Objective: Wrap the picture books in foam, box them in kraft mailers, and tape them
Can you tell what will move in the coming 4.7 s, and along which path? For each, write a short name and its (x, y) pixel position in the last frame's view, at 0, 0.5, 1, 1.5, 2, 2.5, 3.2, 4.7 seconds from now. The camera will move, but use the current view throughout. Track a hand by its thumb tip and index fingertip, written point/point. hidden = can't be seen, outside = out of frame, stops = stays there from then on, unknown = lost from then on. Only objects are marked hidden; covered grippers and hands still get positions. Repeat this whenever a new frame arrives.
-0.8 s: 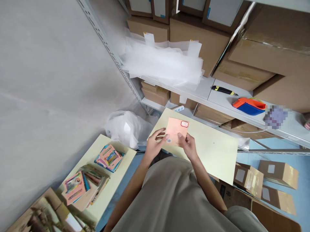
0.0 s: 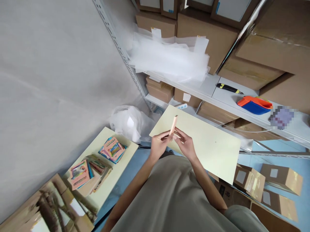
small pink picture book: (173, 127) (177, 131) (176, 131) (177, 135) (174, 130) (177, 131) (176, 126) (171, 117)
left hand: (174, 134)/(174, 131) (169, 136)/(168, 130) (170, 136)/(169, 132) (168, 135)/(168, 135) (164, 132)/(166, 131) (171, 126)/(169, 133) (169, 124)/(171, 120) (174, 81)/(174, 80)
right hand: (174, 135)/(174, 128) (183, 135)/(180, 132) (185, 135)/(182, 130) (186, 136)/(184, 133) (183, 133)/(183, 131) (188, 128)/(187, 134) (180, 128)/(179, 126) (179, 80)/(180, 79)

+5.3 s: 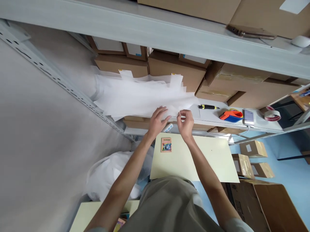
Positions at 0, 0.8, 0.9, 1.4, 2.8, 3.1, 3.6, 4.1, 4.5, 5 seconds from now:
white foam sheet: (150, 102) (156, 104) (156, 104) (146, 106) (189, 124) (198, 140) (198, 154) (198, 157) (195, 158) (195, 158)
left hand: (170, 116)/(169, 111) (169, 109)/(168, 107) (169, 112)/(169, 109) (167, 114)/(170, 114) (179, 135)/(185, 131) (192, 150)/(196, 148) (192, 162)/(194, 160) (191, 166)/(187, 160) (183, 168)/(181, 160) (172, 156)/(170, 148)
right hand: (179, 113)/(179, 114) (185, 114)/(184, 108) (185, 113)/(184, 105) (179, 112)/(180, 101) (218, 143)/(215, 143) (224, 155)/(221, 154) (221, 164)/(219, 164) (219, 170)/(217, 169) (213, 166)/(213, 164) (184, 156)/(183, 156)

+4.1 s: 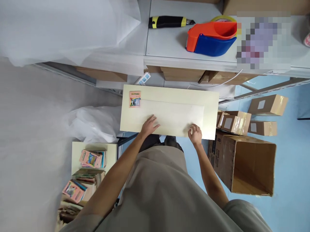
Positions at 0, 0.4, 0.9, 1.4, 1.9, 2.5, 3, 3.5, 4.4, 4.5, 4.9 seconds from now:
small pink picture book: (135, 99) (135, 99) (135, 99) (135, 99) (135, 99) (144, 107) (187, 118) (186, 117) stops
white foam sheet: (169, 115) (167, 116) (167, 116) (167, 116) (167, 116) (167, 116) (167, 116) (167, 114) (163, 112) stops
left hand: (158, 124)/(157, 118) (151, 125)/(151, 117) (136, 113)/(134, 105) (127, 109)/(127, 103) (129, 104)/(130, 105) (136, 111)/(138, 111) (180, 122)/(181, 123) (181, 121)/(181, 122) (179, 120)/(180, 119) (180, 119)/(180, 118) (182, 121)/(180, 120)
right hand: (190, 129)/(189, 128) (185, 125)/(188, 123) (150, 114)/(150, 114) (140, 108)/(139, 115) (140, 108)/(140, 114) (152, 105)/(148, 112) (192, 120)/(190, 122) (199, 120)/(199, 120) (184, 120)/(183, 121) (184, 120)/(183, 121) (192, 113)/(193, 111)

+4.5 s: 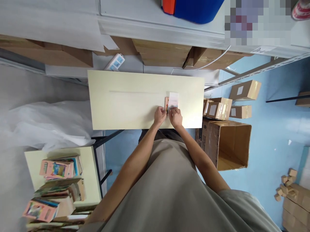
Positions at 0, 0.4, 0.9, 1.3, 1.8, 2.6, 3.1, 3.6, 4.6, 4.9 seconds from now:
small pink picture book: (171, 104) (171, 105) (171, 105) (168, 105) (166, 108) (157, 107) (158, 107) (157, 108) (144, 107) (144, 107)
white foam sheet: (146, 104) (145, 103) (144, 103) (142, 103) (140, 104) (139, 103) (142, 106) (146, 108) (135, 109) (134, 109)
left hand: (165, 110)/(165, 110) (168, 112)/(166, 111) (166, 112)/(167, 112) (173, 115)/(169, 113) (166, 115)/(166, 114) (158, 116)/(159, 121) (154, 118)/(152, 110) (152, 117)/(154, 111) (124, 118)/(129, 113) (121, 115)/(124, 111)
right hand: (170, 111)/(169, 112) (178, 103)/(179, 100) (175, 98)/(176, 97) (170, 96)/(172, 86) (166, 107)/(165, 100) (157, 98)/(156, 97) (163, 102)/(165, 96) (163, 113)/(164, 113) (136, 114)/(140, 110) (140, 111)/(148, 107)

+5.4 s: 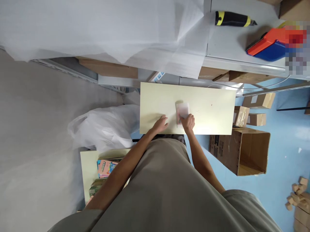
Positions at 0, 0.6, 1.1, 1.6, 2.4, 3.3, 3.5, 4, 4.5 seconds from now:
small pink picture book: (183, 113) (171, 114) (171, 115) (169, 114) (160, 115) (154, 112) (151, 102) stops
white foam sheet: (174, 114) (169, 115) (169, 116) (168, 115) (160, 115) (154, 112) (151, 102) stops
right hand: (181, 117)/(186, 116) (167, 118)/(169, 116) (168, 116)/(171, 114) (173, 117)/(175, 118) (155, 118)/(158, 117) (159, 114)/(160, 111) unknown

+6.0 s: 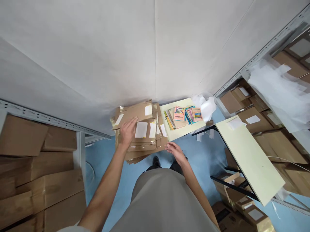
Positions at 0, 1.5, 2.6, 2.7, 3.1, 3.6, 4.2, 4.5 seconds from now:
kraft mailer with three white labels: (141, 133) (261, 148) (268, 141) (271, 144) (289, 153) (307, 156) (306, 155) (301, 155)
left hand: (134, 125)/(139, 118) (259, 134)/(250, 131) (265, 130)/(257, 128) (268, 132)/(259, 130) (284, 141)/(281, 137) (303, 143)/(301, 138) (301, 142)/(299, 137) (295, 141)/(294, 136)
right hand: (167, 145)/(167, 144) (279, 165)/(272, 164) (288, 155)/(280, 156) (291, 157)/(283, 158) unknown

